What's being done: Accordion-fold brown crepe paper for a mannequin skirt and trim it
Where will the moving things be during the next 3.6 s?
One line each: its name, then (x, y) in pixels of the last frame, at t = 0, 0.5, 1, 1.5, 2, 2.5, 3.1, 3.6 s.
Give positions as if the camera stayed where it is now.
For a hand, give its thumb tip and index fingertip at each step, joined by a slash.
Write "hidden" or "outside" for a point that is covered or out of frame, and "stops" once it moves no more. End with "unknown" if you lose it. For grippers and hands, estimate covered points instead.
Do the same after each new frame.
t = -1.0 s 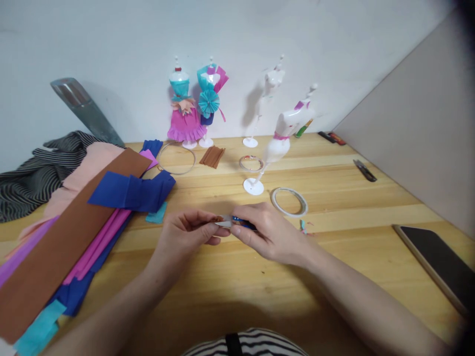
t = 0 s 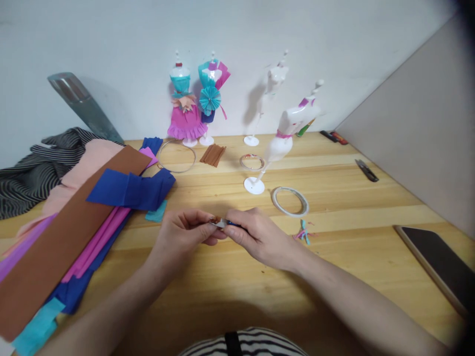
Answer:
pleated brown crepe paper: (215, 221) (215, 218) (218, 223) (216, 225) (215, 223) (216, 226) (180, 253) (192, 261)
left hand: (224, 225)/(217, 224) (222, 222)/(217, 220) (225, 230)/(220, 228) (226, 230)/(218, 231) (226, 229)/(218, 230) (225, 233)/(219, 236) (218, 226)/(210, 227) (219, 224)/(215, 217)
right hand: (222, 227)/(233, 239) (222, 226)/(231, 237) (220, 230)/(229, 240) (219, 231)/(231, 242) (218, 230)/(228, 239) (219, 234)/(230, 244) (222, 224)/(228, 230) (212, 239)/(207, 219)

